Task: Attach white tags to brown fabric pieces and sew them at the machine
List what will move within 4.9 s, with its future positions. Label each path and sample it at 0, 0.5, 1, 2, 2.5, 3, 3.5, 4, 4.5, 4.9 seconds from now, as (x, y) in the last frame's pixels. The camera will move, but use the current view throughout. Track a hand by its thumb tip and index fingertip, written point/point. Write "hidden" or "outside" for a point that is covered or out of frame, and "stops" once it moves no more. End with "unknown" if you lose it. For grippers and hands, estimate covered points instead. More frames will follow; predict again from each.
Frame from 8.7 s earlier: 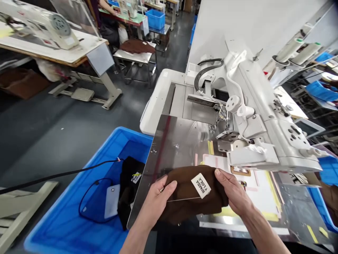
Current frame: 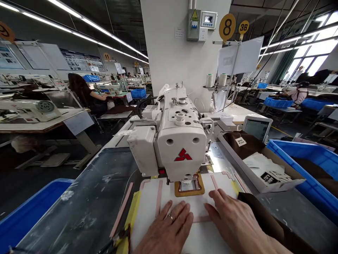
brown fabric piece: (267, 222) (267, 222) (267, 222) (267, 222) (267, 222) (267, 222) (267, 222) (267, 222) (267, 222) (252, 237)
left hand: outside/(192, 216) (178, 244)/(183, 199) (185, 241)/(186, 197) (183, 230)/(183, 191) (178, 230)/(183, 193) (180, 226)/(182, 195) (180, 228)/(185, 191) (183, 227)/(184, 191) (178, 223)/(184, 190) (169, 232)/(176, 209)
right hand: (209, 202)/(210, 204) (194, 247)/(193, 200) (187, 245)/(186, 200) (189, 234)/(192, 196) (189, 232)/(190, 193) (191, 230)/(193, 190) (188, 233)/(191, 192) (176, 240)/(182, 190) (186, 234)/(187, 187) (253, 208)/(259, 213)

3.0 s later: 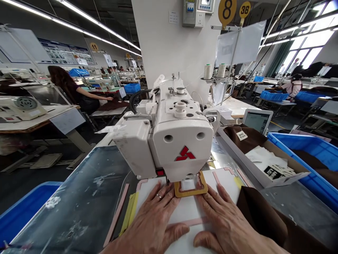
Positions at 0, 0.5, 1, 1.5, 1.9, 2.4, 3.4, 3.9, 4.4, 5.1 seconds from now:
brown fabric piece: (272, 222) (272, 222) (272, 222) (272, 222) (256, 234) (253, 232) outside outside outside (192, 236)
left hand: (182, 230)/(183, 195) (182, 231)/(187, 191) (185, 231)/(185, 191) (180, 226)/(186, 190) (171, 237)/(177, 211) (245, 213)/(231, 188) outside outside (182, 228)/(177, 231) (169, 215)/(152, 224)
right hand: (195, 235)/(195, 190) (191, 236)/(193, 192) (179, 245)/(183, 190) (190, 239)/(189, 187) (260, 205)/(265, 211) (258, 209)/(270, 218) (259, 228)/(242, 199) (251, 224)/(250, 234) outside/(230, 249) (229, 217)/(233, 227)

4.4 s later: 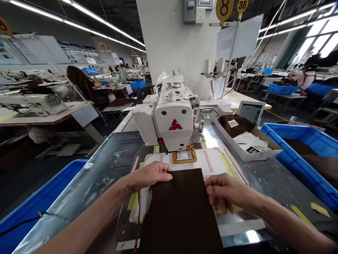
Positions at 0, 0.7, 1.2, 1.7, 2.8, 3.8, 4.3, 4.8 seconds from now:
brown fabric piece: (181, 212) (184, 190) (184, 180) (186, 176) (183, 166) (183, 160) (186, 169) (184, 166)
left hand: (174, 178)/(171, 182) (166, 172)/(155, 177) unknown
right hand: (212, 193)/(207, 193) (210, 178)/(212, 183) (206, 161)/(209, 165) (201, 150)/(203, 155) (202, 162)/(197, 157) (209, 177)/(206, 171) unknown

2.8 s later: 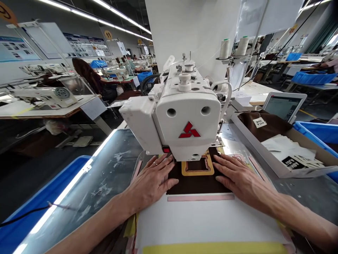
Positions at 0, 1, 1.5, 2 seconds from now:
brown fabric piece: (194, 176) (197, 170) (198, 180) (196, 176)
right hand: (221, 176)/(212, 165) (234, 202)/(226, 187) unknown

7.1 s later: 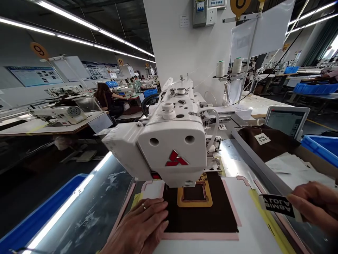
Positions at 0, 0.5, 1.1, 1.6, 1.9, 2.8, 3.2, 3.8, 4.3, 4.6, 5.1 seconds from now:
white BIMBA Y LOLA tag: hidden hidden (199, 230) (205, 245) (201, 217) (199, 194) (197, 195) (195, 194) (192, 194) (190, 194) (189, 193)
left hand: (161, 223)/(170, 213) (164, 226)/(171, 217) (199, 234)/(199, 253) (204, 241)/(197, 253) (201, 224)/(198, 237) (180, 216)/(188, 210) (189, 224)/(194, 200) (190, 225)/(193, 200) (188, 227)/(193, 199) (183, 224)/(190, 199) (182, 221)/(192, 197)

